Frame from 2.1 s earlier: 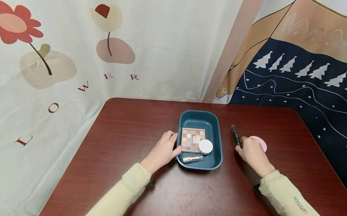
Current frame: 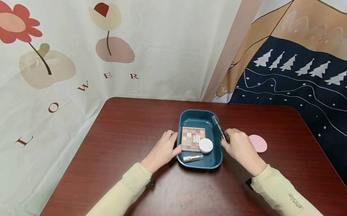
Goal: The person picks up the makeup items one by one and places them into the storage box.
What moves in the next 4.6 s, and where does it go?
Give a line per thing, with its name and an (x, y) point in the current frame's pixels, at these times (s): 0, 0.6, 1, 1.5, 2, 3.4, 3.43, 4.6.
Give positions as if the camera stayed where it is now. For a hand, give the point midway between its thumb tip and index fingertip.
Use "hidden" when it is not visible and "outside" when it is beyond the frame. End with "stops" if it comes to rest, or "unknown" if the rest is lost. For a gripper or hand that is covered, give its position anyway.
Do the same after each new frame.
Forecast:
black makeup pencil: (219, 127) (215, 129) (214, 131) (213, 134) (211, 137) (210, 141) stops
right hand: (221, 139) (217, 140) (216, 141) (214, 143) (211, 143) (222, 132) (222, 132) (236, 133)

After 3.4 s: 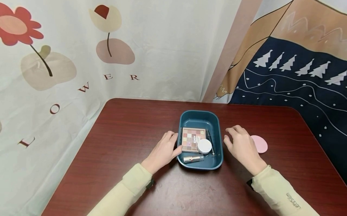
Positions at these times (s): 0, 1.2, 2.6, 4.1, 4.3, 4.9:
round pink powder puff: (259, 144) (259, 144) (252, 142) (242, 137) (240, 136) (230, 135)
right hand: (222, 133) (236, 134) (244, 139) (236, 134) (234, 133) (223, 133)

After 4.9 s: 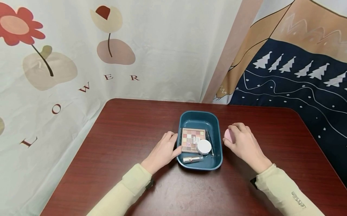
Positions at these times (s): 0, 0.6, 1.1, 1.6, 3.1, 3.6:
round pink powder puff: (229, 136) (219, 138) (211, 141) (207, 143) stops
right hand: (223, 133) (212, 137) (203, 140) (199, 143) stops

